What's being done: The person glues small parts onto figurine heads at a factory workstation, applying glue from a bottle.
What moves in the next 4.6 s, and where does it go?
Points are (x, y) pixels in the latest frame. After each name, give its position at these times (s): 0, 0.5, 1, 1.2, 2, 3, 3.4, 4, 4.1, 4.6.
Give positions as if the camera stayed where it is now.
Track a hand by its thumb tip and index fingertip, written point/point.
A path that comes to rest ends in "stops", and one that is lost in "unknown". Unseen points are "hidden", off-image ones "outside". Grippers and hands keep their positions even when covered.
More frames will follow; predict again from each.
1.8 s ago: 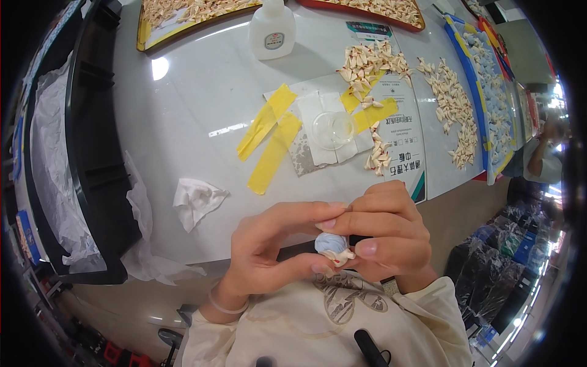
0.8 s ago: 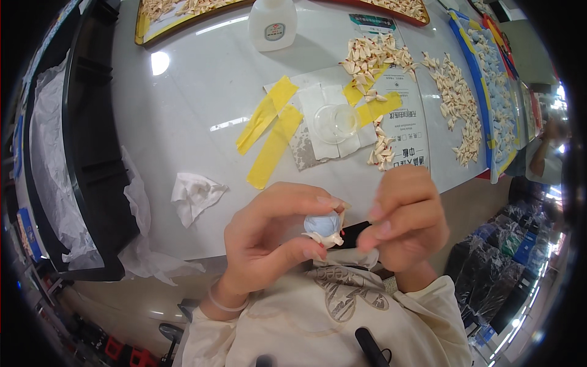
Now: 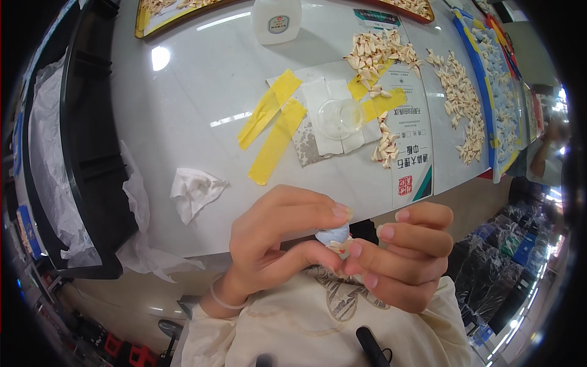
blue-haired figurine head: (333, 239) (334, 243) (336, 239) (339, 238) (346, 246) (333, 242) (333, 240) (336, 238) (342, 238) (508, 152)
left hand: (342, 266)/(336, 216) (341, 274)/(336, 220) (344, 271)/(341, 216) (345, 271)/(344, 219) (353, 277)/(350, 226) (336, 272)/(341, 221) (337, 264)/(340, 218) (323, 246)/(333, 208) (327, 251)/(326, 189) (326, 223)/(326, 192)
right hand: (338, 271)/(369, 279) (356, 250)/(370, 262) (352, 271)/(410, 288) (359, 265)/(420, 281) (359, 282)/(407, 288) (389, 233)/(423, 242) (360, 255)/(368, 252) (355, 238)/(355, 235) (355, 236)/(349, 226) (526, 145)/(527, 133)

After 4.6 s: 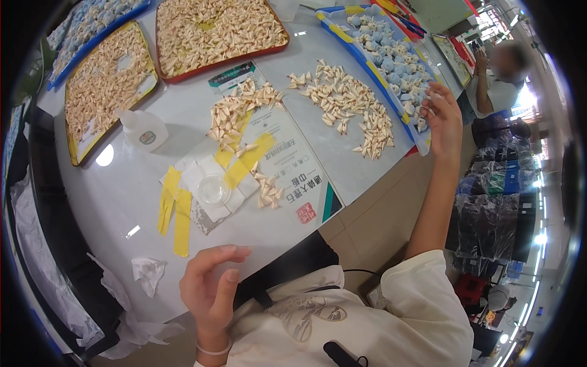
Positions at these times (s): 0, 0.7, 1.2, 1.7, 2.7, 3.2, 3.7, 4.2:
blue-haired figurine head: hidden hidden (85, 311) (80, 339) (202, 269) (190, 266) (187, 263) (179, 266)
small cream pointed ear piece: hidden hidden hidden (338, 153) (261, 195) (250, 187) (250, 198) (251, 212)
left hand: (234, 272)/(224, 249) (77, 305)/(64, 282) (88, 319)/(77, 296) (77, 337)/(71, 329) (218, 296)/(201, 271) (190, 280)/(190, 247) (200, 286)/(188, 247) (159, 284)/(186, 248)
right hand: (440, 97)/(437, 84) (398, 109)/(393, 87) (332, 128)/(335, 123) (342, 152)/(341, 144) (264, 202)/(265, 184) (252, 194)/(251, 176) (246, 206)/(256, 184) (249, 223)/(254, 198)

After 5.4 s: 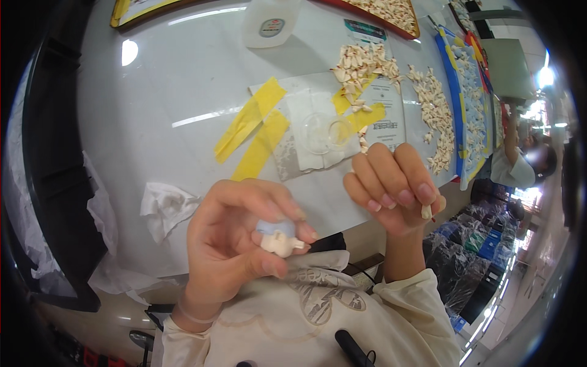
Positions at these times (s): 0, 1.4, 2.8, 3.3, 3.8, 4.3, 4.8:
blue-haired figurine head: (278, 237) (270, 225) (304, 247) (305, 241) (291, 236) (283, 234) (280, 240)
small cream pointed ear piece: (427, 212) (355, 127) (316, 253) (323, 243) hidden hidden hidden
small cream pointed ear piece: hidden hidden hidden hidden (363, 109) (418, 172) hidden
left hand: (285, 271)/(259, 204) (274, 270)/(260, 195) (296, 255)/(294, 237) (308, 262)/(297, 224) (292, 275)/(285, 210) (281, 265)/(273, 198) (283, 280)/(276, 209)
right hand: (443, 213)/(421, 199) (359, 135)/(370, 117) (305, 252)/(329, 247) (381, 192)/(397, 177) (376, 115)/(379, 105) (418, 175)/(421, 166) (378, 195)/(383, 192)

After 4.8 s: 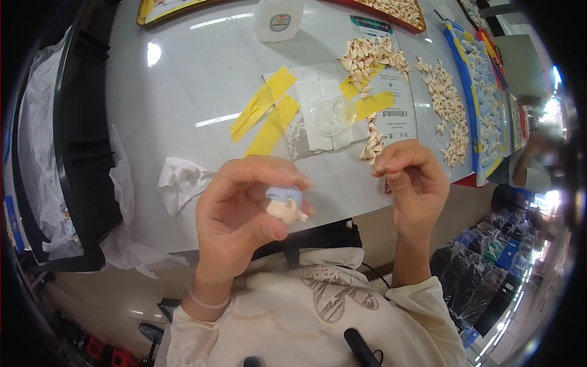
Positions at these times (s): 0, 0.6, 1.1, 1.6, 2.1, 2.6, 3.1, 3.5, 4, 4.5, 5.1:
blue-haired figurine head: (284, 205) (280, 208) (283, 217) (285, 215) (291, 228) (305, 218) (310, 213) (301, 210) (312, 225) (305, 211) (325, 210)
small cream pointed ear piece: hidden hidden hidden hidden (396, 218) (382, 113) (348, 106) (338, 221) (332, 219) (323, 222) hidden
left hand: (284, 243)/(283, 176) (279, 239)/(270, 164) (282, 259)/(273, 183) (282, 261)/(274, 189) (288, 276)/(284, 202) (308, 255)/(316, 199) (307, 248)/(317, 190) (299, 250)/(303, 185) (314, 242)/(309, 203) (300, 247)/(297, 180) (294, 227)/(308, 162)
right hand: (388, 176)/(393, 174) (328, 220)/(322, 208) (341, 216)/(340, 211) (367, 252)/(367, 247) (394, 226)/(401, 208) (389, 113)/(395, 102) (361, 113)/(364, 97) (323, 246)/(348, 215) (323, 221)/(341, 218) (313, 263)/(333, 200) (332, 211)/(339, 180)

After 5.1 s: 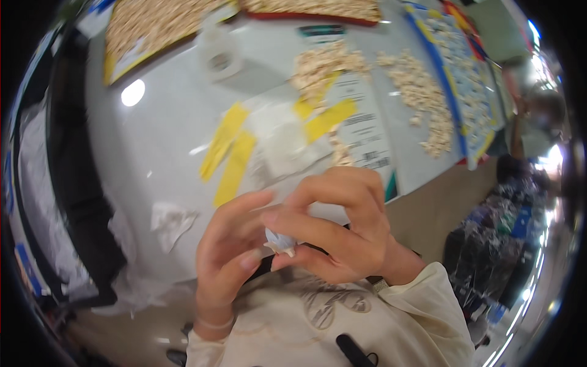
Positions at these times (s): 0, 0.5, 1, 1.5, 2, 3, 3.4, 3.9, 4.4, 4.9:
blue-haired figurine head: (281, 241) (468, 118) hidden hidden hidden hidden hidden hidden hidden hidden
blue-haired figurine head: hidden hidden hidden hidden (62, 260) (242, 246) (239, 244) (243, 239) stops
small cream pointed ear piece: hidden hidden hidden hidden (423, 132) (373, 181) (362, 187) (372, 174) (306, 136) (307, 140)
left hand: (256, 260)/(265, 196) (266, 254)/(270, 223) (56, 247)/(45, 222) (77, 263)/(65, 230) (65, 266)/(60, 252) (256, 275)/(239, 223) (245, 288)/(245, 228) (245, 271)/(240, 224) (241, 280)/(245, 219) (249, 272)/(240, 209)
right hand: (291, 239)/(287, 214) (466, 115)/(464, 106) (483, 128)/(486, 115) (417, 131)/(417, 122) (428, 138)/(431, 131) (362, 193)/(368, 173) (373, 206)/(370, 178) (386, 174)/(374, 163) (312, 138)/(318, 119) (307, 153)/(317, 129)

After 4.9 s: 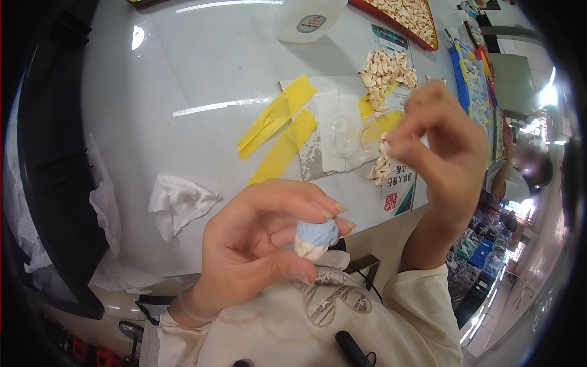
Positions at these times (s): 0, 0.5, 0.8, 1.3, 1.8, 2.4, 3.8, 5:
blue-haired figurine head: (316, 238) (312, 244) (321, 266) (310, 251) (309, 244) (314, 247) (322, 247) (323, 259)
small cream pointed ear piece: (386, 147) (329, 253) (333, 261) (328, 255) hidden hidden hidden hidden
small cream pointed ear piece: hidden hidden hidden hidden hidden (382, 103) (399, 128) (344, 251)
left hand: (314, 281)/(319, 208) (318, 278)/(315, 225) (314, 269)/(317, 251) (310, 290)/(297, 224) (304, 289)/(301, 211) (302, 283)/(314, 214) (329, 292)/(322, 217) (333, 291)/(316, 239)
right hand: (383, 159)/(399, 140) (324, 280)/(347, 247) (321, 256)/(355, 261) (436, 131)/(445, 121) (395, 97)/(395, 90) (395, 104)/(398, 96) (404, 132)/(413, 118) (329, 270)/(361, 248)

